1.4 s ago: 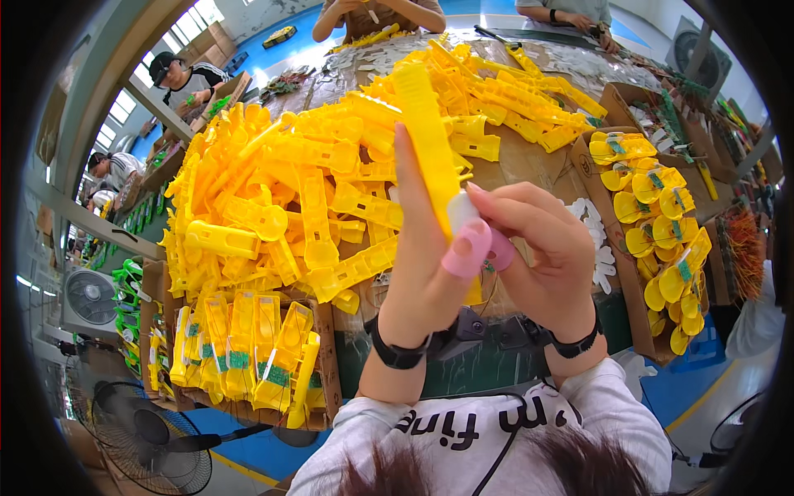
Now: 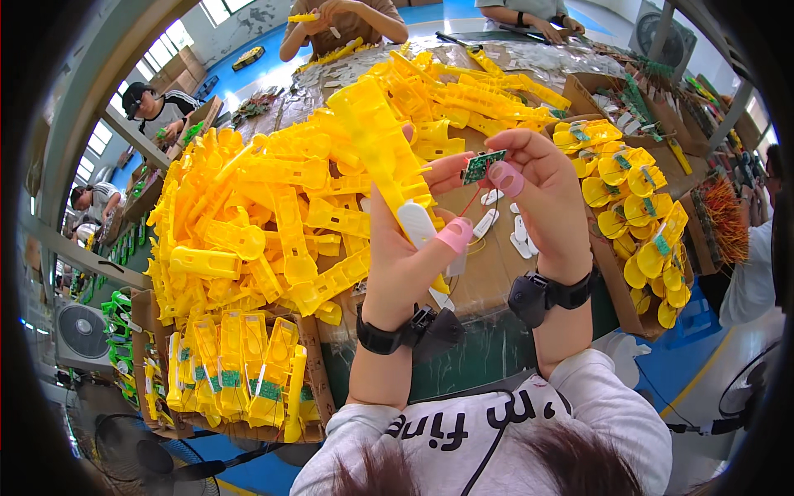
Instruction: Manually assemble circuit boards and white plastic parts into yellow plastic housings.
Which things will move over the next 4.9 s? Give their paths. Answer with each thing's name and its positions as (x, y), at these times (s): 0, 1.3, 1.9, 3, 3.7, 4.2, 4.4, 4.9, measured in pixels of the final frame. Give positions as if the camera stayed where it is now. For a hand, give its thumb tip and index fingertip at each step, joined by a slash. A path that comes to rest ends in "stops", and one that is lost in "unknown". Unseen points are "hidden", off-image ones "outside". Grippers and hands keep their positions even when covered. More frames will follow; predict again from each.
yellow plastic housing: (391, 167) (403, 162) (415, 155) (428, 152) (428, 164) (429, 168) (438, 166) (422, 168)
white oval switch plate: (417, 226) (396, 215) (400, 184) (418, 196) (420, 222) (424, 230) (425, 232) (413, 229)
green wired circuit board: (483, 166) (449, 203) (437, 214) (462, 202) (475, 227) (474, 228) (478, 237) (466, 236)
white rectangular wired panel: (457, 260) (489, 295) hidden (476, 259) (477, 259) (478, 258) (485, 276) (485, 269)
left hand: (465, 223)/(408, 138) (364, 175)/(403, 135) (389, 181)/(408, 136) (431, 185)/(413, 140) (459, 224)/(410, 152) (473, 230)/(412, 152) (474, 230)/(418, 159) (459, 231)/(418, 158)
right hand: (496, 173)/(493, 147) (468, 208)/(468, 180) (453, 221)/(463, 200) (462, 215)/(475, 192) (488, 223)/(487, 182) (490, 227)/(469, 181) (491, 237)/(465, 184) (492, 223)/(455, 195)

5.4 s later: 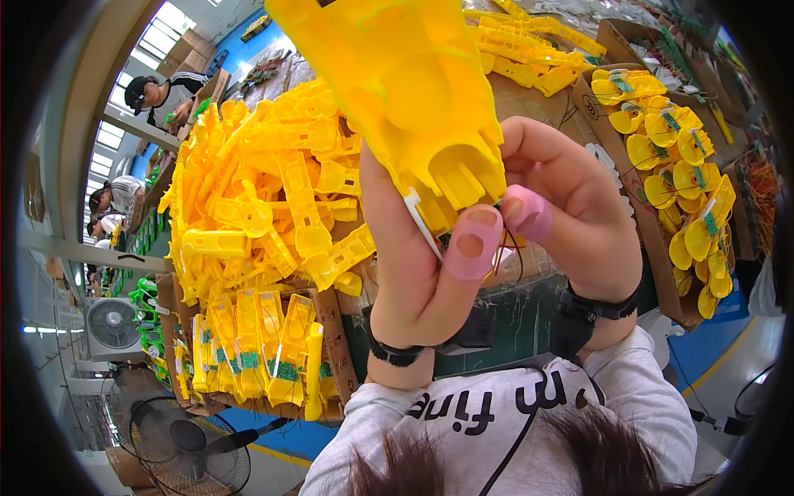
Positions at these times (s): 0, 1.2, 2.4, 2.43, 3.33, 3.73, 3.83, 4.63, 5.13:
yellow plastic housing: (428, 124) (423, 136) (402, 137) (401, 137) (519, 78) (584, 94) (593, 98) (596, 96) (455, 96)
white oval switch plate: (422, 223) (421, 220) (409, 235) (408, 236) (457, 155) (491, 160) (488, 163) (491, 168) (408, 195)
green wired circuit board: (478, 218) (470, 218) (485, 227) (485, 228) (503, 170) (524, 177) (523, 182) (476, 196) (444, 206)
white rectangular wired panel: (501, 257) (523, 295) (534, 279) (531, 282) (498, 245) hidden hidden hidden hidden
left hand: (507, 230)/(395, 105) (374, 204)/(409, 100) (482, 236)/(419, 115) (482, 236)/(424, 115) (491, 206)/(451, 107) (501, 198)/(479, 119) (503, 200)/(479, 116) (501, 195)/(478, 126) (488, 249)/(430, 120)
right hand: (515, 212)/(462, 154) (528, 188)/(505, 150) (524, 226)/(523, 191) (525, 220)/(517, 179) (557, 175)/(538, 82) (527, 221)/(561, 98) (526, 229)/(565, 101) (523, 201)/(563, 91) (510, 213)/(493, 141)

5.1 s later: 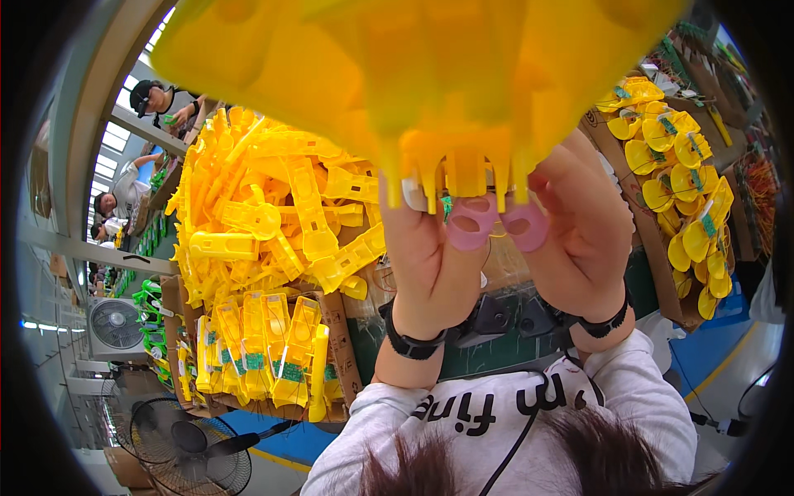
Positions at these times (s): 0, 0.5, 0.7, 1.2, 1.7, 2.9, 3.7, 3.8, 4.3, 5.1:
yellow plastic housing: (459, 105) (474, 115) (474, 103) (475, 101) (610, 129) (531, 116) (552, 149) (552, 149) (590, 133) (596, 147)
white oval switch plate: (417, 195) (423, 194) (425, 194) (430, 193) (465, 180) (473, 140) (493, 153) (492, 153) (473, 163) (496, 176)
green wired circuit board: (449, 205) (454, 212) (456, 215) (458, 216) hidden (507, 175) (510, 201) (510, 201) (500, 198) (491, 181)
left hand: (489, 243)/(436, 127) (494, 250)/(442, 145) (498, 241)/(454, 147) (494, 215)/(448, 129) (479, 197)/(468, 131) (494, 196)/(455, 148) (498, 219)/(457, 180) (498, 221)/(457, 181) (476, 202)/(449, 140) (495, 200)/(491, 141)
right hand: (509, 212)/(493, 146) (525, 209)/(514, 153) (525, 209)/(515, 151) (523, 202)/(509, 128) (514, 223)/(545, 127) (554, 194)/(524, 88) (573, 247)/(489, 108) (582, 246)/(489, 105) (516, 229)/(541, 105) (509, 222)/(571, 130)

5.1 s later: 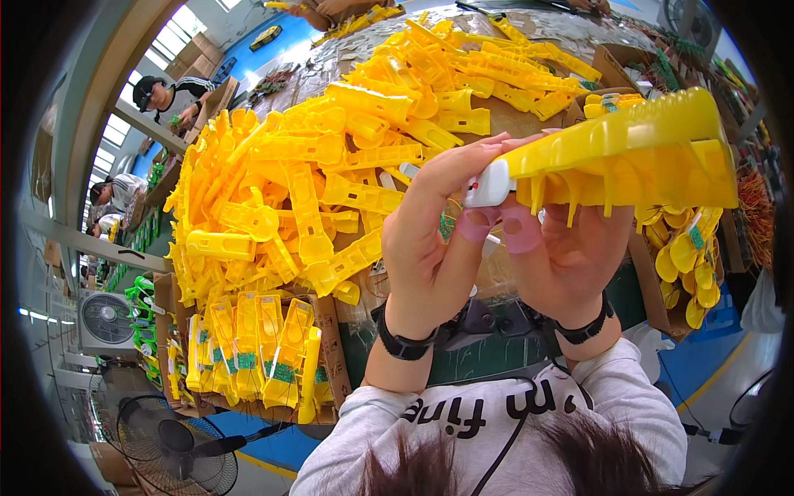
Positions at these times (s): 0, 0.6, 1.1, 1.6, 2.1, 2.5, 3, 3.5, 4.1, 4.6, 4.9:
yellow plastic housing: (583, 161) (512, 105) (344, 149) (281, 182) (398, 124) (495, 149) (497, 150) (518, 184) (518, 177) (369, 145) (378, 146)
white oval switch plate: (489, 186) (448, 157) (338, 193) (285, 219) (390, 181) (461, 216) (466, 217) (470, 247) (481, 231) (360, 207) (367, 204)
green wired circuit board: (484, 191) (479, 182) (397, 187) (313, 192) (413, 195) hidden hidden hidden hidden (394, 196) (401, 197)
white rectangular wired panel: hidden (489, 249) (485, 268) (438, 278) (621, 177) (567, 129) (561, 109) (522, 110) hidden hidden hidden
left hand: (488, 209)/(486, 154) (472, 188)/(453, 135) (370, 174)/(395, 131) (271, 226)/(271, 155) (371, 189)/(353, 117) (470, 237)/(469, 133) (471, 235)/(480, 135) (495, 259)/(490, 151) (521, 247)/(505, 158) (343, 170)/(385, 121) (332, 175)/(388, 125)
right hand: (500, 230)/(559, 145) (511, 203)/(521, 105) (570, 173)/(541, 159) (453, 288)/(424, 193) (614, 218)/(582, 114) (592, 146)/(565, 105) (611, 124)/(575, 97) (597, 131)/(573, 93) (604, 118)/(583, 74) (666, 116)/(527, 61) (638, 114)/(480, 93)

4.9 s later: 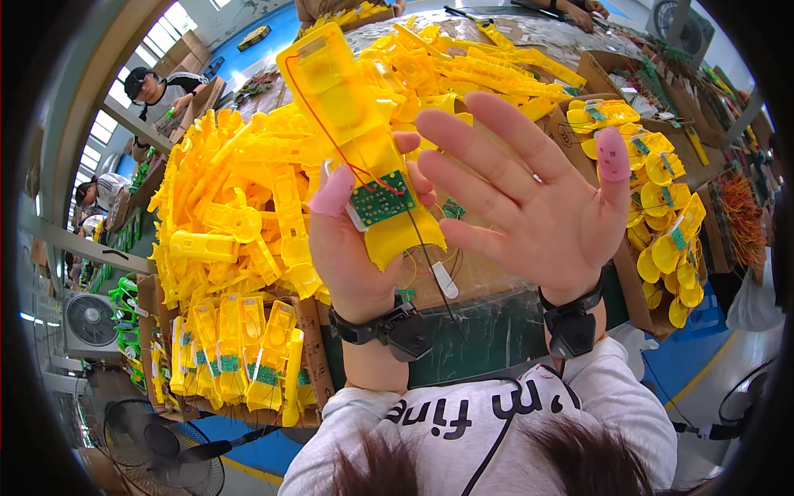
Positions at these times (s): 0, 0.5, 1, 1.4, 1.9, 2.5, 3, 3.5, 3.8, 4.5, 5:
yellow plastic housing: (360, 149) (345, 165) (361, 168) (372, 165) (371, 158) (553, 226) (697, 217) (616, 108) (609, 112) hidden hidden
white oval switch plate: (347, 206) (325, 223) (337, 221) (348, 216) (384, 209) (570, 262) (692, 202) hidden hidden hidden hidden
green wired circuit board: (381, 198) (360, 222) (379, 229) (389, 225) (417, 200) (590, 258) (704, 218) hidden hidden hidden hidden
left hand: (314, 177)/(370, 128) (286, 188)/(356, 111) (289, 194)/(379, 112) (303, 188)/(395, 112) (371, 190)/(394, 122) (413, 197)/(436, 192) (380, 220)/(404, 244) (365, 236)/(393, 251) (373, 253)/(394, 264) (339, 432)/(366, 416) (341, 415)/(377, 400)
right hand: (615, 117)/(460, 98) (639, 132)/(464, 120) (634, 152)/(537, 136) (582, 141)/(582, 225) (482, 204)/(469, 152) (599, 278)/(591, 229) (704, 250)/(710, 212) (610, 110)/(618, 103) (604, 111)/(622, 104) (398, 132)/(399, 106) (380, 122)/(377, 109)

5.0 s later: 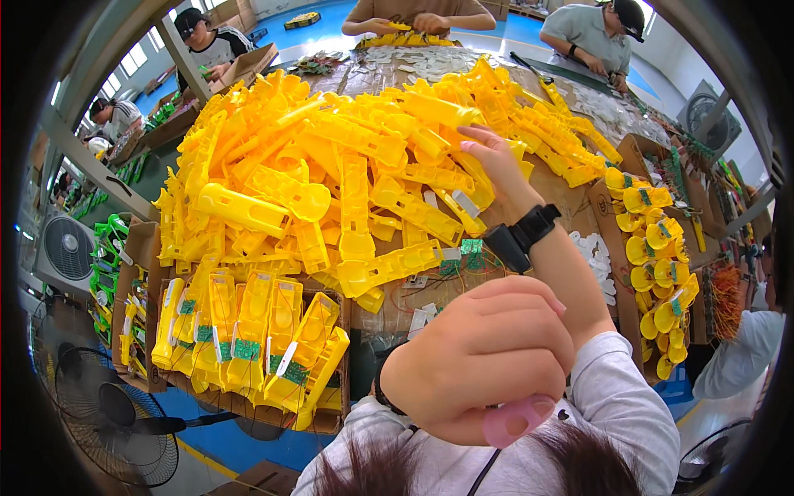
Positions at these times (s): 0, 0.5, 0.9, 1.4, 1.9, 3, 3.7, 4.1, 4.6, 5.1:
yellow plastic housing: (447, 114) (531, 198) (549, 236) (508, 244) (491, 239) (507, 236) (490, 238) (495, 240) (462, 227) (441, 224)
white oval switch plate: hidden hidden hidden (574, 275) (565, 267) (527, 252) (509, 258) (504, 261) (455, 239) (434, 236)
green wired circuit board: (471, 252) (471, 252) (471, 252) (471, 252) (471, 252) (471, 252) (471, 252) (471, 252) (471, 252) (505, 240)
left hand: (549, 403)/(545, 394) (526, 197)/(508, 159) (539, 215)/(557, 200) (503, 242)/(518, 232) (479, 234)/(499, 227) (512, 251)/(505, 218) (487, 253)/(483, 213) (499, 263)/(485, 217) (440, 237)/(467, 210) (419, 232)/(442, 205)
right hand: (461, 148)/(457, 135) (561, 282)/(557, 272) (583, 303)/(585, 285) (586, 270)/(591, 256) (562, 279)/(563, 271) (541, 238)/(533, 232) (518, 263)/(512, 245) (510, 270)/(508, 250) (549, 236)/(540, 224) (514, 243)/(515, 227)

